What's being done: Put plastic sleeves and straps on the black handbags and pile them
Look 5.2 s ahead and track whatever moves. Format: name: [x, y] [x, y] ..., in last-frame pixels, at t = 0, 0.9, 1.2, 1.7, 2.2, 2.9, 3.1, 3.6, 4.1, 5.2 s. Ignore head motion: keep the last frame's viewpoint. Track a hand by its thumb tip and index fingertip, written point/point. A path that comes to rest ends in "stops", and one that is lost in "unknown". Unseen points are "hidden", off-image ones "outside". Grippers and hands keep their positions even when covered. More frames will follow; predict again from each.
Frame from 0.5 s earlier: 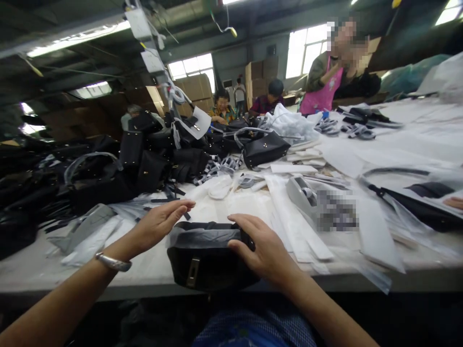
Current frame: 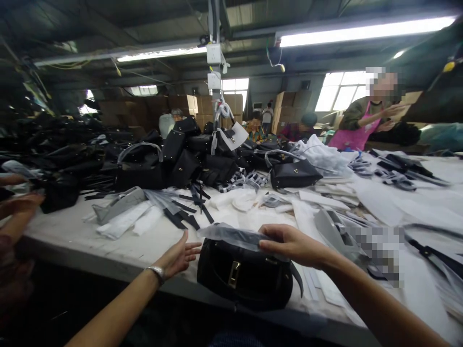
black handbag with gold clasp: [245, 271] [230, 278] [230, 278] [238, 273] [233, 261] [226, 268] [224, 266] [225, 264] [229, 265] [230, 268]
black strap in clear plastic sleeve: [235, 237] [211, 145] [244, 138] [289, 227] [301, 161] [261, 242] [260, 241] [260, 234] [245, 222] [241, 219]
left hand: [190, 230]/[200, 246] [146, 34]/[167, 38] [148, 10]/[177, 14] [212, 252]/[231, 241] [215, 208]/[219, 194] [193, 197]/[201, 190] [189, 196]/[200, 190] [189, 196]/[196, 190] [205, 201]/[211, 196] [228, 213]/[233, 204]
right hand: [260, 245]/[265, 251] [235, 137]/[227, 125] [227, 113]/[218, 142] [272, 207]/[266, 211] [304, 153]/[287, 162] [268, 244]/[259, 250] [269, 244]/[260, 249] [263, 238]/[254, 240] [240, 221]/[241, 229] [237, 216]/[242, 231]

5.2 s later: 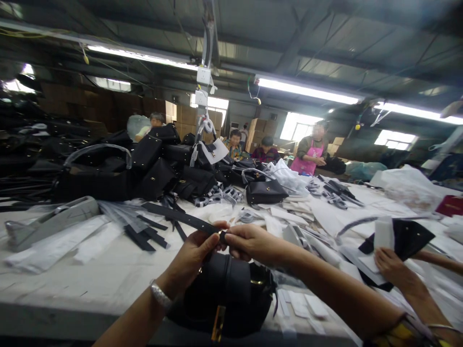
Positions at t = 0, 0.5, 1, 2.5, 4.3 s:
black strap in clear plastic sleeve: [228, 238] [233, 230] [186, 210] [228, 234] [189, 220]
left hand: [216, 232]/[220, 222] [190, 217]/[193, 211] [208, 224]/[206, 222] [209, 218]/[209, 212] [209, 229]/[205, 224]
right hand: [225, 236]/[227, 250] [253, 232]/[252, 233] [182, 217]/[183, 216] [237, 239]/[230, 221] [191, 224]/[187, 221]

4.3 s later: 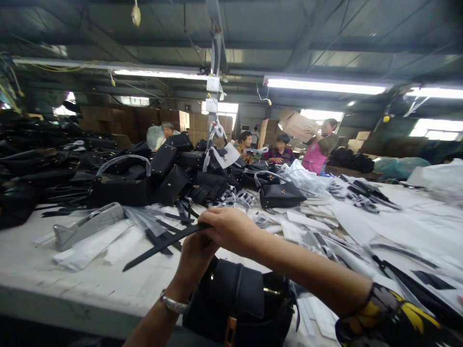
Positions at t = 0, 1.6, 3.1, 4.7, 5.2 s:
black handbag with gold clasp: [237, 304] [258, 295] [255, 301] [240, 302] [240, 302]
black strap in clear plastic sleeve: [203, 227] [308, 235] [291, 276] [216, 239] [218, 263]
left hand: [223, 235]/[218, 230] [186, 238]/[179, 225] [288, 292]/[288, 280] [132, 188]/[150, 193] [149, 220]/[166, 224]
right hand: [205, 231]/[201, 227] [310, 202]/[299, 210] [319, 269]/[304, 282] [294, 277]/[288, 248] [320, 319]/[306, 307]

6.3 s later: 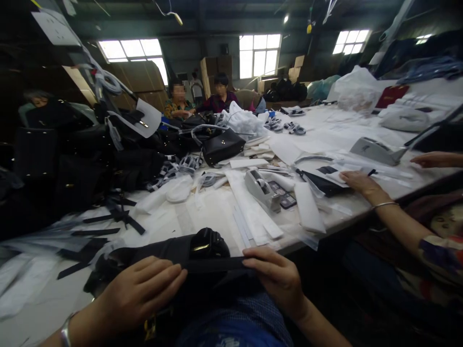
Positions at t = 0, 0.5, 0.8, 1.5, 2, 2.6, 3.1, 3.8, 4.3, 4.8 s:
black strap in clear plastic sleeve: [184, 266] [182, 270] [187, 266] [191, 267] [183, 269] [179, 269] [178, 274] [192, 269] [180, 266] [145, 275]
left hand: [168, 278]/[186, 276] [165, 280]/[181, 277] [162, 278]/[180, 276] [170, 275]/[181, 270] [180, 259]/[184, 266] [181, 257]/[182, 266] [172, 270]/[179, 272] [192, 278]/[202, 262] [218, 263]/[224, 251] [207, 231]/[203, 236]
right hand: [253, 267]/[244, 263] [250, 266]/[245, 256] [261, 256]/[248, 260] [260, 264]/[249, 258] [250, 265]/[251, 283] [249, 264]/[252, 283] [254, 260]/[246, 267] [248, 270]/[243, 258] [235, 259]/[233, 242] [212, 246]/[212, 227]

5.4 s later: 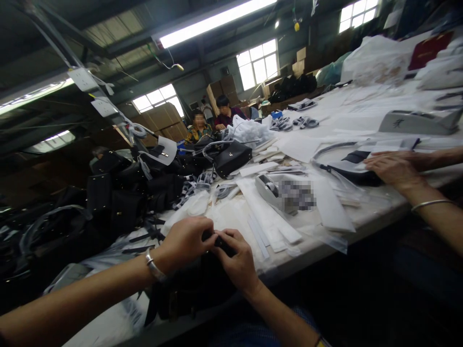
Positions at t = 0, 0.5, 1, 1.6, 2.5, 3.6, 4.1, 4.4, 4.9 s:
black strap in clear plastic sleeve: [158, 284] [155, 286] [153, 286] [152, 296] [147, 306] [149, 302] [187, 256] [189, 256] [167, 276]
left hand: [217, 235]/[208, 239] [214, 237]/[206, 243] [213, 237]/[207, 241] [213, 237]/[208, 236] [206, 243]/[215, 238] [211, 253]/[214, 244] [211, 253]/[214, 243] [213, 253]/[215, 243] [216, 245]/[207, 240]
right hand: [216, 247]/[214, 233] [214, 248]/[212, 235] [211, 245]/[211, 237] [216, 242]/[216, 232] [213, 250]/[214, 242] [232, 249]/[233, 251] [263, 259]/[263, 259] [243, 251]/[236, 241] [221, 249]/[221, 249]

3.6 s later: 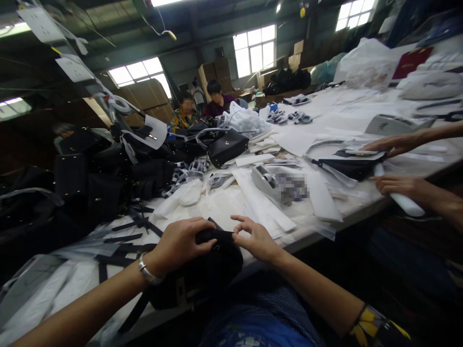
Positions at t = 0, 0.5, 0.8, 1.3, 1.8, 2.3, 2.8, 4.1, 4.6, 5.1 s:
black handbag with gold clasp: [195, 270] [200, 268] [203, 267] [204, 266] [201, 270] [202, 271] [206, 268] [119, 317] [106, 327] [106, 327]
black strap in clear plastic sleeve: [147, 294] [186, 245] [190, 245] [168, 266] [167, 269] [168, 273] [172, 272] [90, 288] [41, 229] [39, 250]
left hand: [214, 242]/[216, 233] [213, 242]/[215, 232] [216, 242]/[217, 232] [219, 234]/[207, 229] [220, 240]/[212, 236] [217, 241]/[217, 234] [220, 242]/[218, 234] [66, 294]/[65, 289] outside outside
right hand: [234, 238]/[234, 240] [262, 247]/[262, 247] [245, 240]/[238, 230] [224, 238]/[223, 238] [223, 242]/[222, 241] [222, 244]/[224, 239] [221, 244]/[223, 238] [155, 275]/[140, 251] [61, 253]/[93, 253] [155, 213]/[154, 197]

